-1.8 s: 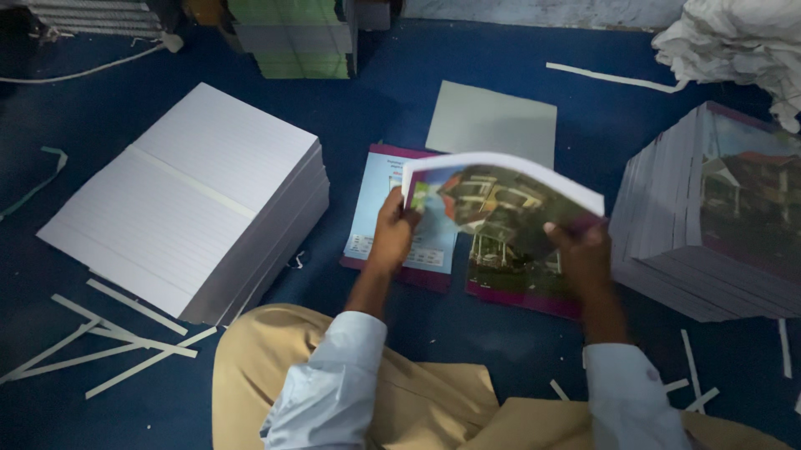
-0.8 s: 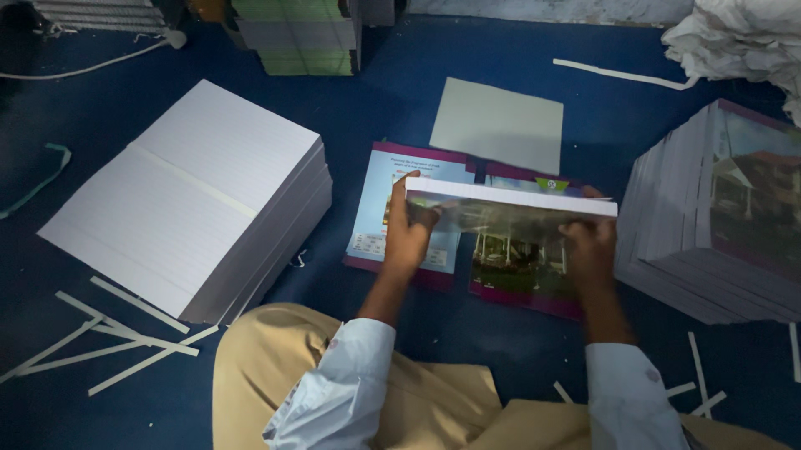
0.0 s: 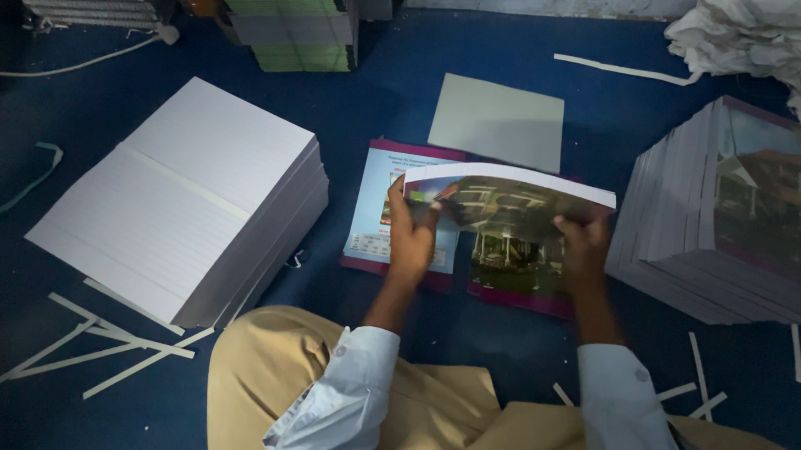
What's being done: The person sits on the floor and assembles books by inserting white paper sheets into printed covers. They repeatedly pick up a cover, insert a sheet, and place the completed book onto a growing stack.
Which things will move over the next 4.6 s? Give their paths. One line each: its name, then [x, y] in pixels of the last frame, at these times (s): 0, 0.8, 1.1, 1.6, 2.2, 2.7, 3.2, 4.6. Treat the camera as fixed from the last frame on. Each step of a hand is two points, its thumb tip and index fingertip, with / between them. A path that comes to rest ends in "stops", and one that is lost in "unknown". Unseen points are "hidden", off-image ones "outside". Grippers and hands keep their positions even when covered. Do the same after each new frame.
notebook with house-picture cover: [504, 206] [502, 208] [504, 206] [503, 202] [508, 206] [507, 206] [493, 205] [522, 187]
left hand: [438, 201]/[407, 173] [436, 199]/[411, 175] [434, 195]/[415, 176] [436, 194]/[418, 174] [435, 201]/[416, 181] [437, 197]/[423, 173] [435, 198]/[417, 177] [459, 192]/[456, 176]
right hand: [558, 217]/[567, 202] [546, 221]/[560, 206] [545, 220]/[560, 206] [542, 222]/[560, 205] [560, 224]/[590, 211] [555, 206]/[591, 149] [496, 198]/[493, 147] [554, 204]/[554, 180]

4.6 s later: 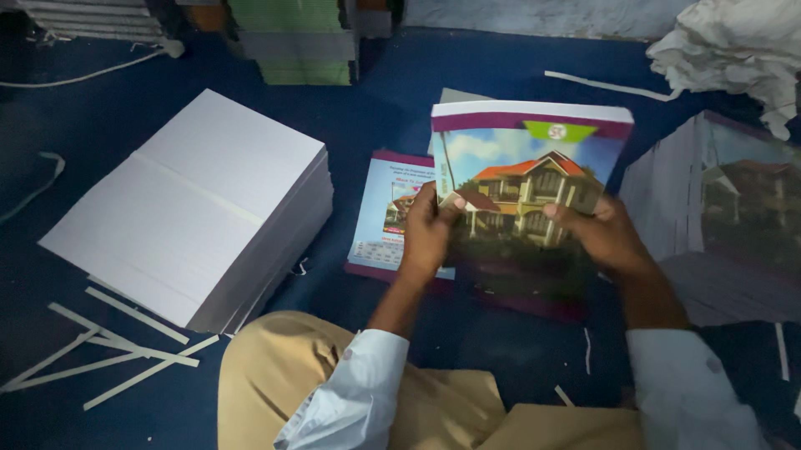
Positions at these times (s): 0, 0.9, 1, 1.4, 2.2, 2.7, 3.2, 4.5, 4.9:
notebook with house-picture cover: [523, 194] [516, 204] [516, 203] [516, 202] [515, 208] [518, 208] [516, 203] stops
left hand: [463, 199]/[459, 184] [455, 203]/[447, 190] [456, 201]/[445, 186] [459, 203]/[445, 185] [460, 204]/[438, 183] [462, 207]/[439, 188] [456, 206]/[442, 190] [460, 202]/[446, 186] [458, 205]/[448, 189]
right hand: [553, 210]/[552, 187] [529, 223]/[556, 203] [530, 218]/[543, 198] [531, 219]/[540, 206] [528, 221]/[548, 204] [529, 225]/[557, 201] [528, 224]/[558, 202] [528, 220]/[555, 192] [527, 225]/[552, 201]

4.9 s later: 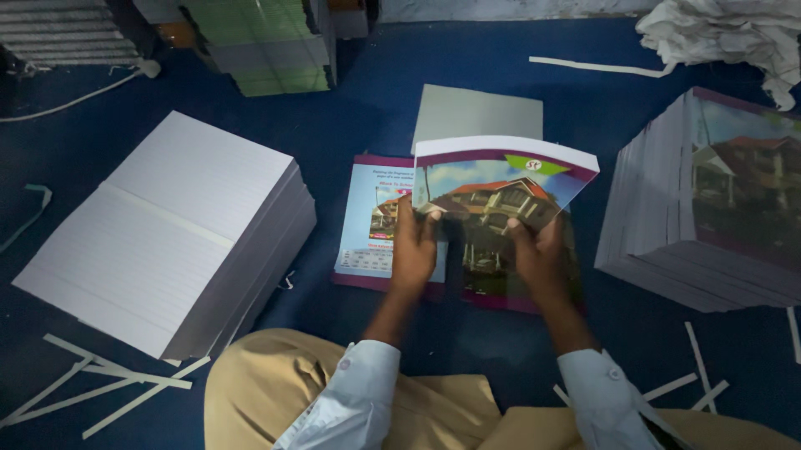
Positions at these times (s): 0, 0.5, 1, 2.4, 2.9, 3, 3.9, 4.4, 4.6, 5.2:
notebook with house-picture cover: [496, 200] [503, 193] [628, 156] [785, 175] [782, 176] [782, 176] [771, 178] [774, 179] stops
left hand: [436, 209]/[427, 193] [458, 200]/[451, 184] [558, 145]/[549, 150] [731, 151]/[707, 157] [738, 151]/[703, 150] [737, 152]/[703, 149] [727, 147]/[694, 139] [728, 144]/[696, 145] [729, 144]/[702, 151] [738, 147]/[704, 151]
right hand: [512, 222]/[537, 195] [543, 214]/[544, 196] [688, 159]/[688, 162] outside outside outside outside outside outside outside

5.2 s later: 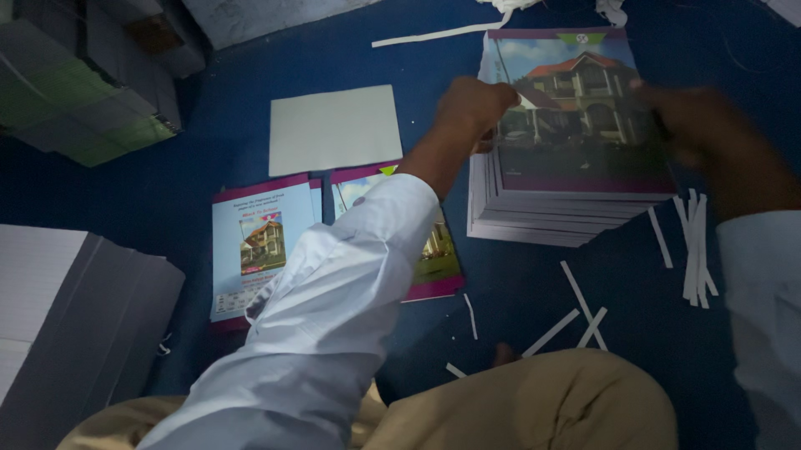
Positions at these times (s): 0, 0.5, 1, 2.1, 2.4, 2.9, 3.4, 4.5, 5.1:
notebook with house-picture cover: [573, 109] [575, 109] [573, 109] [572, 114] [544, 121] stops
left hand: [514, 94]/[499, 104] [519, 85]/[490, 103] [522, 75]/[508, 99] [474, 135]/[459, 149] [372, 172]/[385, 183] [259, 244]/[273, 243] [276, 271]/[274, 266] [304, 294]/[298, 275] [304, 297]/[298, 280]
right hand: [643, 84]/[648, 104] [646, 76]/[654, 111] [667, 78]/[672, 140] [630, 84]/[637, 127] [516, 110]/[563, 95] [369, 231]/[383, 211] [380, 259]/[388, 247] [384, 289]/[394, 269] [381, 293]/[389, 269]

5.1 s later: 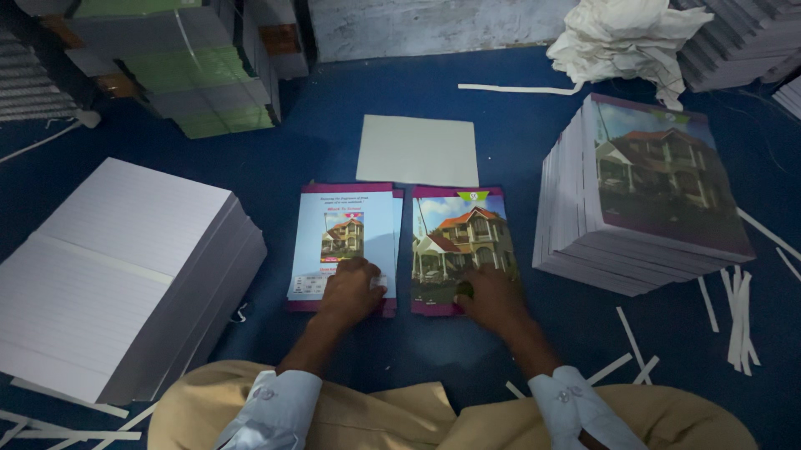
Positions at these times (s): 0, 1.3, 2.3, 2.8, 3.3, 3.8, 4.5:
white paper strip: [103, 257] [103, 257] [85, 262] [90, 264] [94, 260] outside [49, 392]
left hand: [383, 292]/[377, 276] [378, 288]/[373, 274] [190, 290]/[158, 284] [168, 290]/[156, 305] [80, 280]/[80, 282] outside [11, 415]/[3, 407]

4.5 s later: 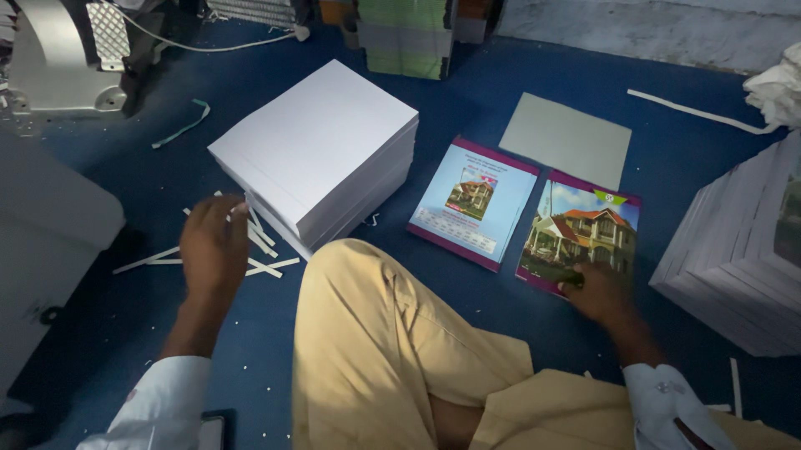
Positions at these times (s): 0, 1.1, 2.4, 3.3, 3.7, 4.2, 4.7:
left hand: [248, 208]/[241, 202] [297, 222]/[287, 200] [373, 169]/[360, 132] [399, 124]/[416, 116] [396, 124]/[412, 110] [390, 123]/[414, 102] [392, 123]/[410, 94]
right hand: [558, 286]/[575, 269] [557, 286]/[575, 268] [554, 254]/[557, 246] [477, 218]/[478, 218] [473, 219]/[474, 222] [438, 138]/[444, 139] [422, 122]/[417, 124]

